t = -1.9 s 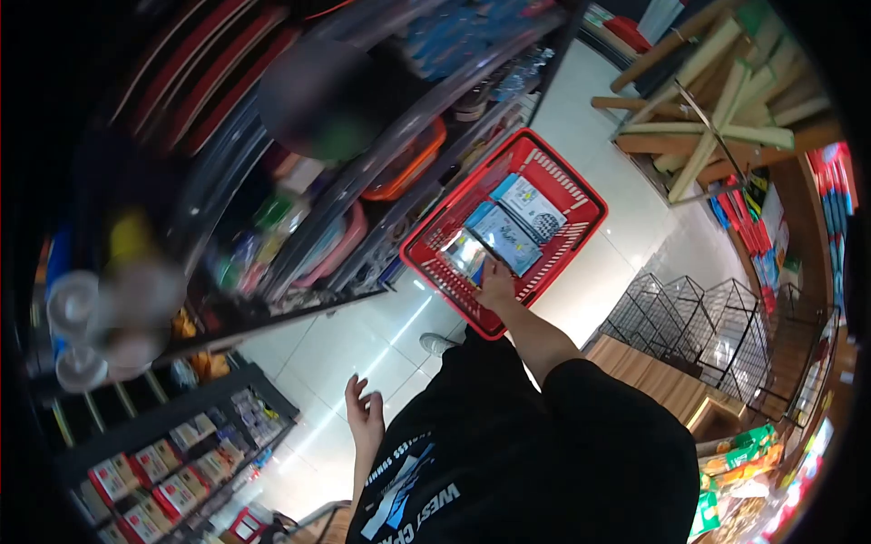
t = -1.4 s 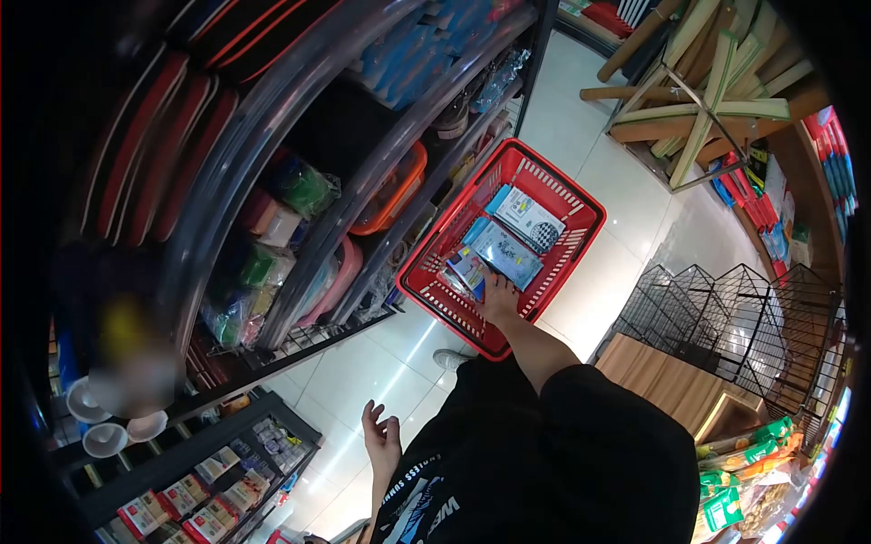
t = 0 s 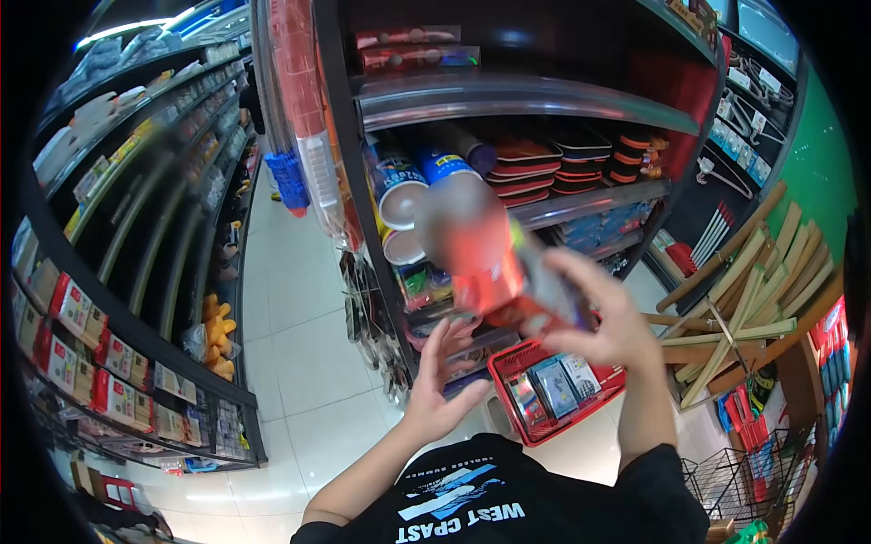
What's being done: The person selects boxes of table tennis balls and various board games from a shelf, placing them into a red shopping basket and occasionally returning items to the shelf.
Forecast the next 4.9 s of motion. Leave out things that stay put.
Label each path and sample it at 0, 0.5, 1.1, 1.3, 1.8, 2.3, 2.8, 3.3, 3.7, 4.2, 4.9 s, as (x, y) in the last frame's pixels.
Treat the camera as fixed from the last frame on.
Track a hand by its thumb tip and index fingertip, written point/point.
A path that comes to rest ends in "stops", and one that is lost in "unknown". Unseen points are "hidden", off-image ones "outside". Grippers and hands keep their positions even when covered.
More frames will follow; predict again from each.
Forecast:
red table tennis ball box: (524, 288) (482, 21) (420, 37) (413, 36) (410, 38) hidden hidden hidden hidden hidden (418, 36)
red table tennis ball box: (525, 396) (525, 396) (525, 396) (525, 396) (525, 396) (525, 396) (525, 396) (525, 396) (521, 390) (553, 367) (518, 306)
left hand: (488, 387)/(449, 322) (426, 334)/(390, 295) (424, 327)/(386, 290) (426, 326)/(388, 290) (425, 333)/(391, 297) (417, 375)/(390, 343) (446, 418)/(432, 392) (450, 437)/(437, 414) (458, 441)/(447, 426) (498, 408)/(495, 393) (528, 372)/(509, 321)
right hand: (551, 343)/(557, 260) (493, 29)/outside (426, 43)/(406, 23) (421, 44)/(398, 24) (414, 44)/(393, 24) (564, 98)/(551, 84) (554, 389)/(555, 388) (519, 416)/(539, 396) (517, 419)/(539, 396) (556, 389)/(565, 365) (546, 365)/(561, 293)

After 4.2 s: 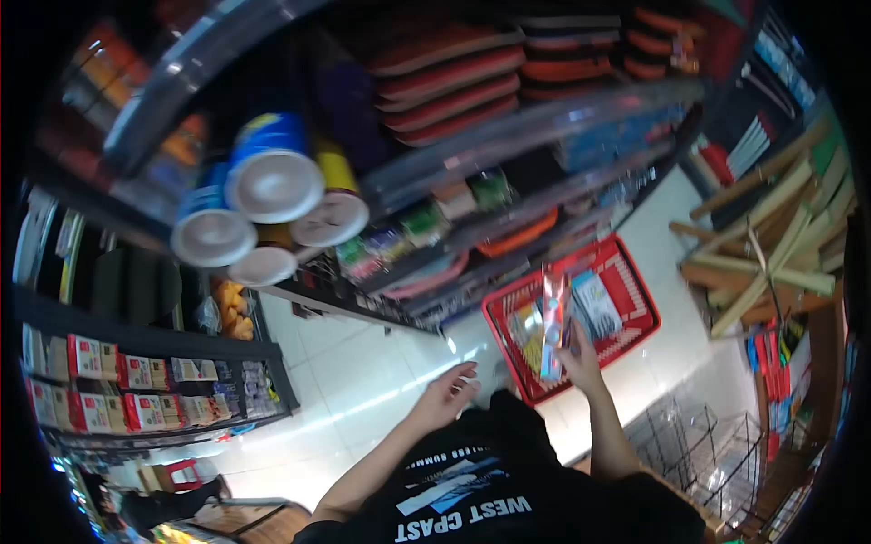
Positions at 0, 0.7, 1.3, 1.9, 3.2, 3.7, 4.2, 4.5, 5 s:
red table tennis ball box: (554, 322) (425, 346) hidden outside outside stops
left hand: (475, 388)/(474, 365) (454, 425)/(431, 347) (347, 371)/(310, 331) (341, 339)/(296, 309) (356, 380)/(318, 353) (420, 410)/(405, 379) (466, 414)/(451, 388) (469, 426)/(452, 401) (474, 429)/(459, 409)
right hand: (557, 350)/(571, 317) (473, 429)/(487, 347) unknown

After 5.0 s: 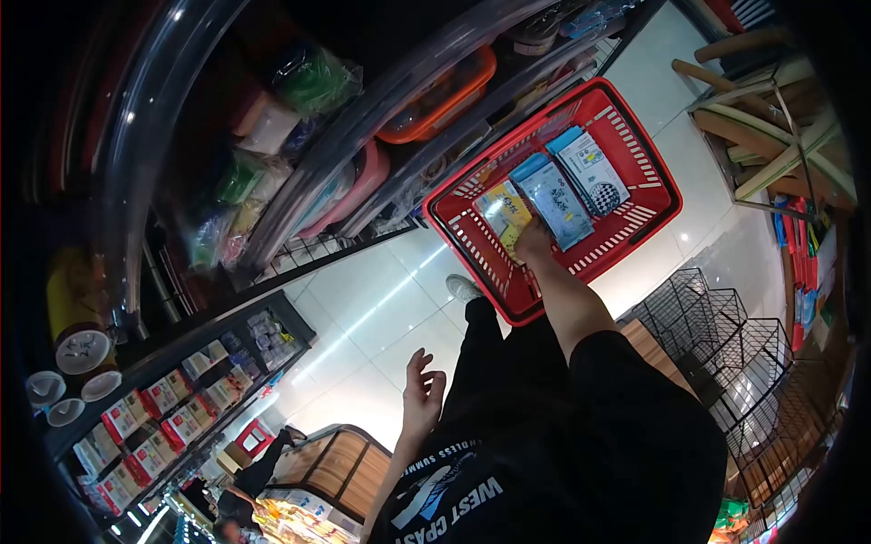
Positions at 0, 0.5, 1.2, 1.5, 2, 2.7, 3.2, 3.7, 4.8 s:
yellow gomoku board game box: (506, 218) (498, 224) (438, 288) (153, 440) hidden hidden hidden hidden hidden
left hand: (441, 375)/(421, 351) (439, 367)/(417, 343) (418, 355)/(392, 285) (272, 512)/(193, 419) (387, 393)/(359, 355) (404, 361)/(392, 336) (416, 359)/(405, 335) (429, 357)/(417, 334) (493, 377)/(493, 367)
right hand: (516, 242)/(536, 217) (512, 242)/(526, 226) (544, 334)/(530, 254) unknown

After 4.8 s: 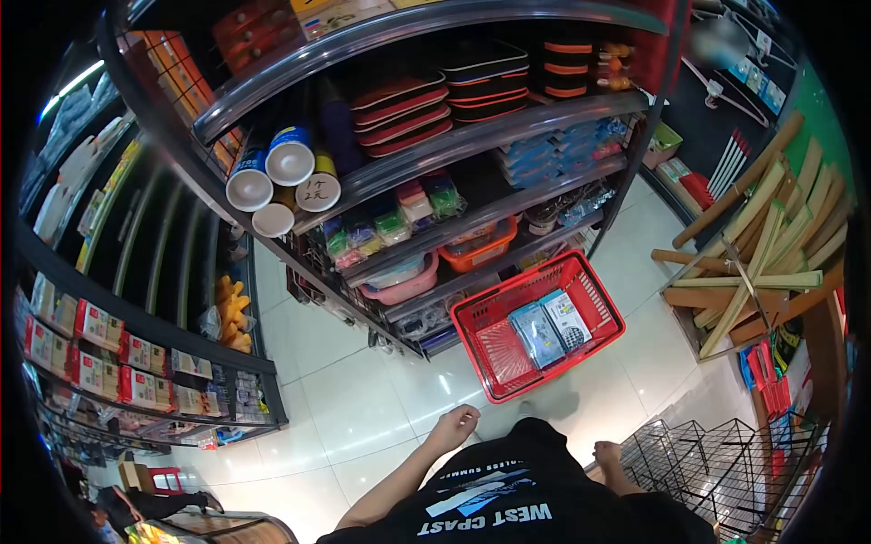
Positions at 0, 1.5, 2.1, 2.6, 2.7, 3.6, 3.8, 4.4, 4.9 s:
light blue board game box: (536, 335) (536, 335) (536, 335) (536, 335) (532, 327) (604, 238) (614, 206) outside outside
left hand: (476, 421)/(477, 417) (555, 351)/(532, 346) (554, 345)/(520, 336) (558, 345)/(523, 331) (560, 344)/(524, 330) (623, 269)/(581, 252) (622, 240)/(590, 218) (635, 164)/(604, 130) (573, 239)/(556, 232)
right hand: (597, 443)/(591, 448) (664, 355)/(661, 359) (666, 325)/(664, 329) (675, 322)/(673, 326) (671, 318)/(669, 322) (630, 248)/(613, 232) (652, 216)/(633, 191) outside outside

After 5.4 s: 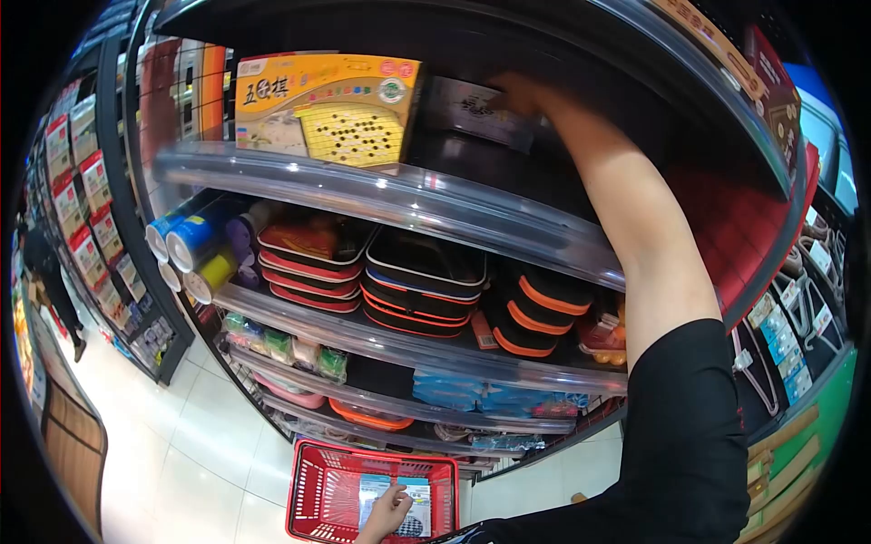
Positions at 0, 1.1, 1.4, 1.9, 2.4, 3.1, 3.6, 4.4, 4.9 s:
light blue board game box: (373, 498) (373, 498) (373, 498) (373, 498) (373, 498) (377, 502) (384, 505) (565, 365) (547, 116)
left hand: (410, 500)/(402, 488) (415, 508)/(408, 498) (411, 509)/(403, 499) (397, 519)/(384, 509) (379, 525)/(362, 513) (371, 522)/(359, 514) (383, 524)/(369, 520) outside/(425, 521) (411, 526)/(410, 512)
right hand: (487, 106)/(483, 89) (508, 106)/(497, 89) (514, 104)/(503, 85) (610, 164)/(586, 132) (481, 524)/(476, 521) (514, 532)/(510, 531) (451, 513)/(447, 505) (613, 452)/(643, 374) (570, 113)/(571, 74)

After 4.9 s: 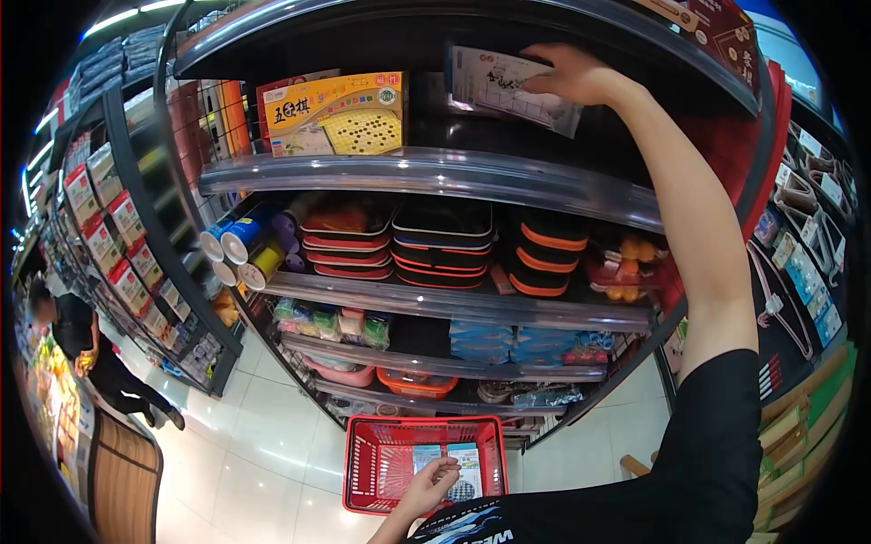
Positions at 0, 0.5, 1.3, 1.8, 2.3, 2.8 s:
light blue board game box: (514, 90) (478, 102) (471, 99) (472, 100) hidden hidden
left hand: (457, 476)/(456, 464) (459, 462)/(458, 453) (457, 457)/(456, 449) (452, 468)/(449, 459) (425, 484)/(415, 477) (431, 491)/(417, 485)
right hand: (531, 83)/(528, 51) (486, 98)/(478, 76) (489, 97)/(480, 72) (487, 67)/(475, 53) (504, 411)/(493, 404) (557, 491)/(556, 492)

